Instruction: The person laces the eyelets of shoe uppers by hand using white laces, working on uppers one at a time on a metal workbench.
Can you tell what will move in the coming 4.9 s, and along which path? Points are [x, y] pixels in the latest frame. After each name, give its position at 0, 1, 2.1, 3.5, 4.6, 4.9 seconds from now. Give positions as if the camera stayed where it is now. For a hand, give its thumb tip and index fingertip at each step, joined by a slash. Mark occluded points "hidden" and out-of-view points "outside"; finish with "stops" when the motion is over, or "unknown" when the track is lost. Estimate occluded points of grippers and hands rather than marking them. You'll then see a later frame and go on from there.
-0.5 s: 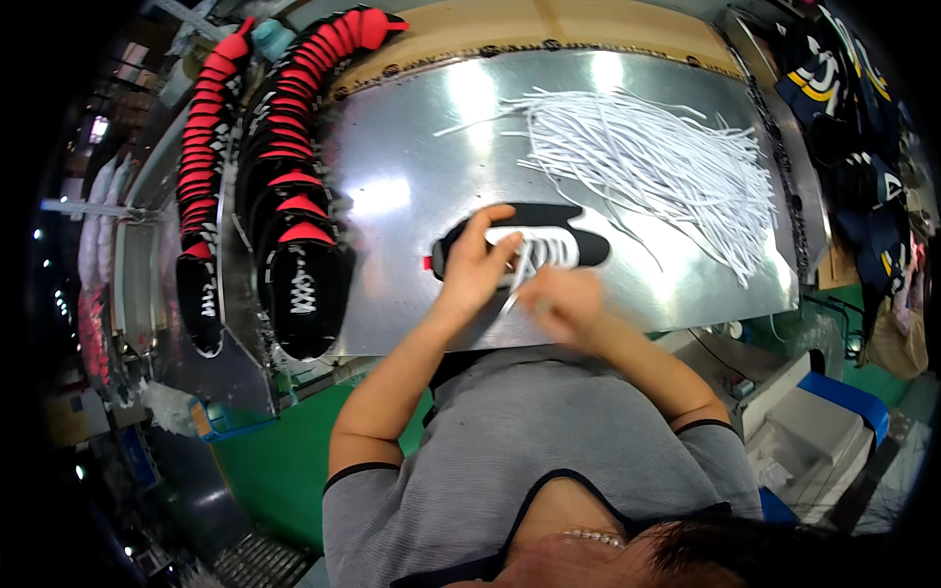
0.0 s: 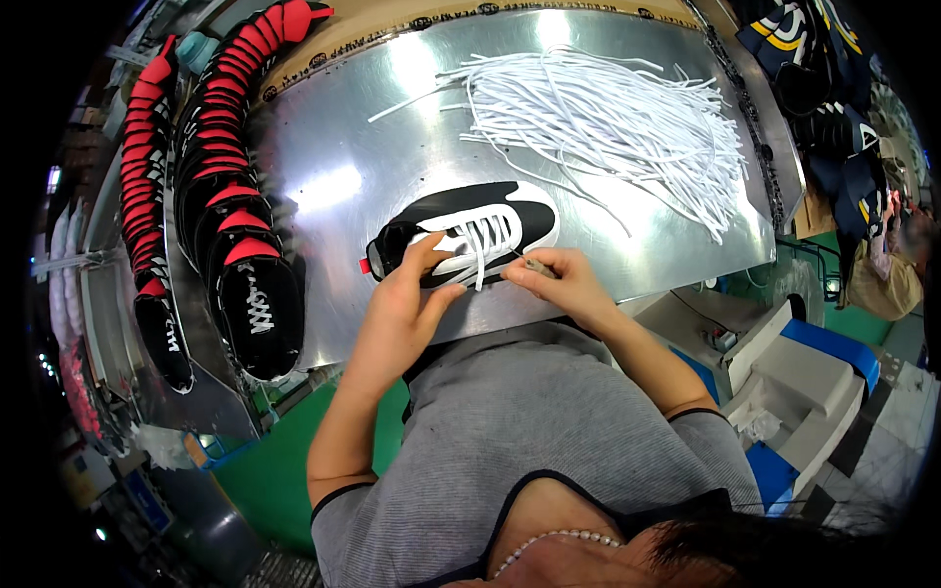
black and white laced shoe: [463, 235] [470, 235] [477, 247] [475, 261] stops
pile of white laces: [610, 125] [610, 125] [610, 125] [622, 114] [544, 78] [481, 58]
left hand: [452, 279]/[442, 237] [475, 269]/[466, 251] [481, 280]/[480, 262] [527, 138]/[551, 101] [460, 117]/[485, 83] [418, 111]/[428, 66]
right hand: [507, 279]/[504, 280] [502, 272]/[509, 268] [531, 240]/[532, 228] [631, 214]/[635, 196] [600, 128]/[600, 93] [524, 59]/[519, 44]

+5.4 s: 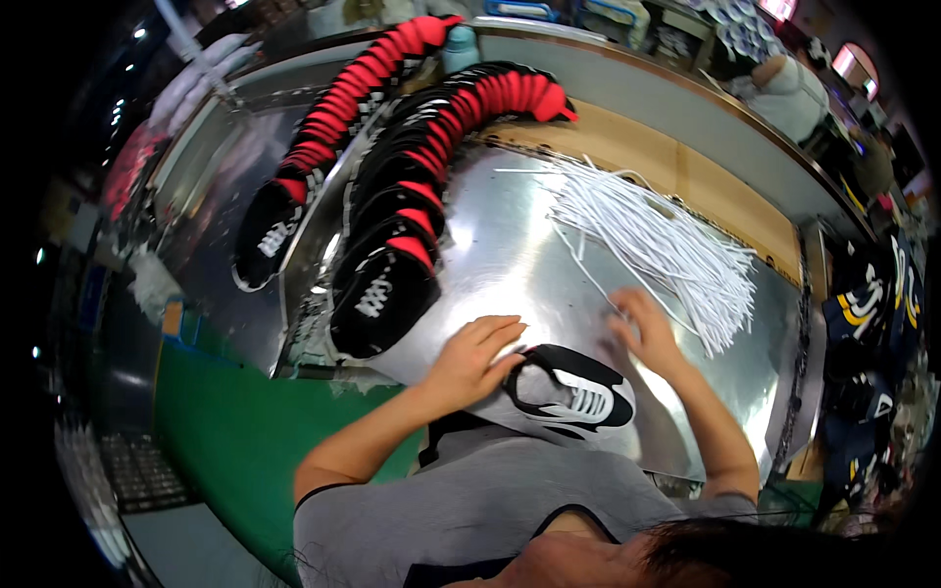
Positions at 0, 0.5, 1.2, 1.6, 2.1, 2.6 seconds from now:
black and white laced shoe: [570, 391] [570, 411] hidden hidden hidden hidden
left hand: [515, 357]/[521, 324] [515, 432]/[525, 372] [369, 273]/[378, 259] [408, 214]/[420, 200] [565, 224]/[611, 212] [659, 240]/[683, 217]
right hand: [609, 326]/[612, 297] [563, 373]/[564, 357] [552, 354]/[554, 343] [547, 354]/[548, 346] [591, 331]/[590, 324] [596, 337]/[595, 329]

